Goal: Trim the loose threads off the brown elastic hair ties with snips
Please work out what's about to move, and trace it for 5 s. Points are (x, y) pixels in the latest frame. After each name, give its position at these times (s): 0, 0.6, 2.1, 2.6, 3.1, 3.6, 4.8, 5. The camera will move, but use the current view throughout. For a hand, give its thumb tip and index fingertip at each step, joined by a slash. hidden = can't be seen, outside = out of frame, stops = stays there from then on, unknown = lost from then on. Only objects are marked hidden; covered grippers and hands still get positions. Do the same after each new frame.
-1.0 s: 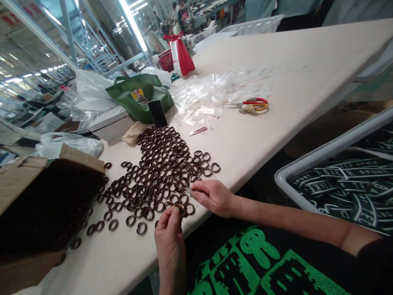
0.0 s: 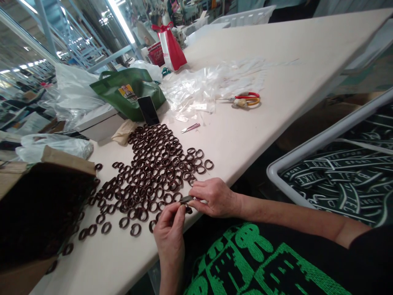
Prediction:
pink-handled thread snips: (192, 198) (191, 189) (193, 204) (199, 202) (195, 205) (193, 191) (207, 164) (207, 163)
brown elastic hair tie: (186, 209) (184, 211) (186, 211) (191, 216) (188, 215) (180, 208) hidden hidden
left hand: (182, 206)/(183, 206) (177, 207)/(178, 208) (181, 211)/(182, 210) (189, 213)/(190, 216) (194, 208)/(196, 212) (175, 209)/(176, 213) (154, 206)/(157, 203) (143, 210)/(147, 205)
right hand: (188, 203)/(195, 200) (183, 195)/(187, 201) (189, 209)/(195, 214) (193, 217)/(194, 211) (200, 200)/(198, 203) (189, 193)/(190, 194) (200, 165)/(200, 164) (200, 164)/(201, 164)

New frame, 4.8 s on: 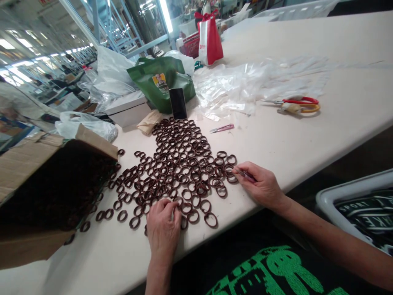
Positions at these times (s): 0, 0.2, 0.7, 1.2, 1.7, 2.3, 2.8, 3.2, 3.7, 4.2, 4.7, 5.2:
pink-handled thread snips: (246, 175) (247, 173) (246, 175) (247, 174) (250, 176) (246, 180) (242, 182) (241, 183) (195, 203) (203, 214) (209, 202) (202, 207)
brown elastic hair tie: hidden hidden hidden hidden hidden hidden hidden (138, 210) (170, 218) (188, 226) (195, 219) (187, 222)
left hand: (174, 207)/(177, 204) (162, 208)/(167, 204) (192, 191)/(193, 189) (180, 192)/(181, 191) (169, 199)/(169, 198) (181, 195)/(168, 184) (150, 208)/(151, 204) (139, 210)/(142, 211) (163, 220)/(166, 220) (185, 224)/(181, 221) (189, 216)/(187, 213) (184, 219)/(179, 217)
right hand: (236, 174)/(235, 173) (237, 173)/(236, 173) (236, 174)/(236, 174) (238, 174)/(235, 173) (238, 176)/(237, 175) (237, 181)/(235, 178) (233, 184)/(231, 180) (234, 184)/(231, 181) (187, 211)/(183, 208) (192, 235)/(195, 226) (194, 210)/(199, 208) (187, 219)/(193, 218)

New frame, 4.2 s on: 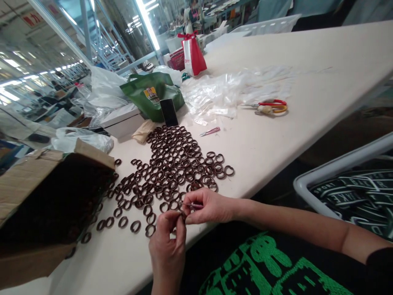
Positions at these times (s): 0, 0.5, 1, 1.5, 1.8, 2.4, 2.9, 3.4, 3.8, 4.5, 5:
pink-handled thread snips: (195, 206) (199, 195) (194, 200) (194, 199) (193, 204) (193, 209) (193, 210) (194, 209) (195, 210) (201, 201) (194, 211)
brown elastic hair tie: (183, 218) (189, 211) (182, 215) (169, 215) (182, 218) (183, 219) (184, 218) (184, 219) (184, 218) (179, 220) (188, 220)
left hand: (181, 218)/(178, 216) (183, 210)/(183, 208) (179, 212)/(175, 213) (171, 214)/(171, 221) (176, 212)/(173, 216) (177, 217)/(176, 216) (178, 218)/(178, 216) (178, 218)/(177, 217) (180, 218)/(179, 218) (180, 215)/(180, 220) (187, 218)/(191, 222)
right hand: (187, 224)/(189, 217) (187, 203)/(192, 202) (181, 211)/(187, 210) (187, 202)/(190, 209) (189, 210)/(193, 208) (189, 215)/(199, 213) (191, 212)/(201, 211) (192, 213)/(203, 212) (192, 213)/(203, 211) (190, 211)/(196, 209) (185, 215)/(190, 215)

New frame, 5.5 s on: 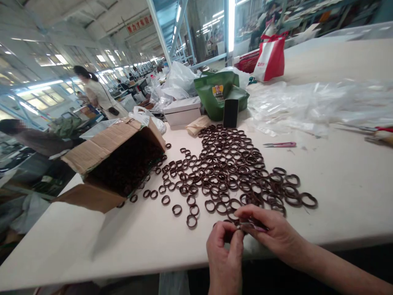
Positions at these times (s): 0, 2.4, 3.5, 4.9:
pink-handled thread snips: (252, 227) hidden (262, 213) hidden
left hand: (237, 229)/(239, 237) (179, 206)/(175, 209) (177, 202)/(179, 195) (200, 182)/(197, 172)

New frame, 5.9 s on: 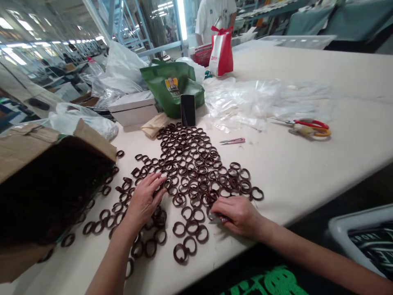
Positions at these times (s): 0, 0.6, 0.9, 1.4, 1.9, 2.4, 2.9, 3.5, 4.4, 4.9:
pink-handled thread snips: (220, 219) (219, 219) (218, 219) (217, 219) (218, 218) (229, 216) (226, 213) (241, 216) (237, 219) (240, 225)
brown elastic hair tie: hidden hidden hidden hidden (192, 180) (189, 185) (205, 208) (225, 231) (225, 240) (215, 240)
left hand: (164, 187)/(166, 178) (176, 180)/(177, 179) (191, 184)/(190, 185) (182, 188)/(179, 193) (190, 179)/(191, 181) (192, 181)/(184, 184) (207, 204)/(200, 204) (222, 230)/(215, 222) (218, 236)/(215, 231) (212, 236)/(208, 232)
right hand: (222, 214)/(214, 215) (220, 214)/(215, 216) (220, 215)/(214, 214) (219, 216)/(215, 214) (219, 215)/(215, 214) (228, 213)/(222, 213) (218, 219)/(214, 210) (235, 237)/(229, 231) (226, 233)/(226, 230) (229, 232)/(232, 238)

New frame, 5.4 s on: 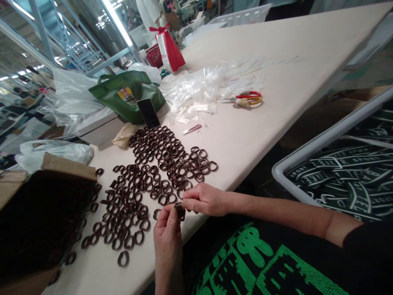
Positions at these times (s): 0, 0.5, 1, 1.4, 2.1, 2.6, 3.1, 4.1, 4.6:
pink-handled thread snips: (186, 203) (186, 205) (185, 205) (185, 203) (185, 204) (186, 204) (192, 191) (187, 203) (190, 182)
brown elastic hair tie: (180, 211) (183, 214) (184, 215) (181, 212) (183, 212) (184, 213) (182, 208) (160, 179) (152, 168)
right hand: (182, 206)/(195, 211) (184, 208)/(194, 212) (185, 208)/(195, 211) (185, 206)/(194, 209) (185, 207)/(193, 209) (186, 207)/(194, 210) (182, 203)/(186, 203) (192, 210)/(190, 206) (187, 185)/(184, 184)

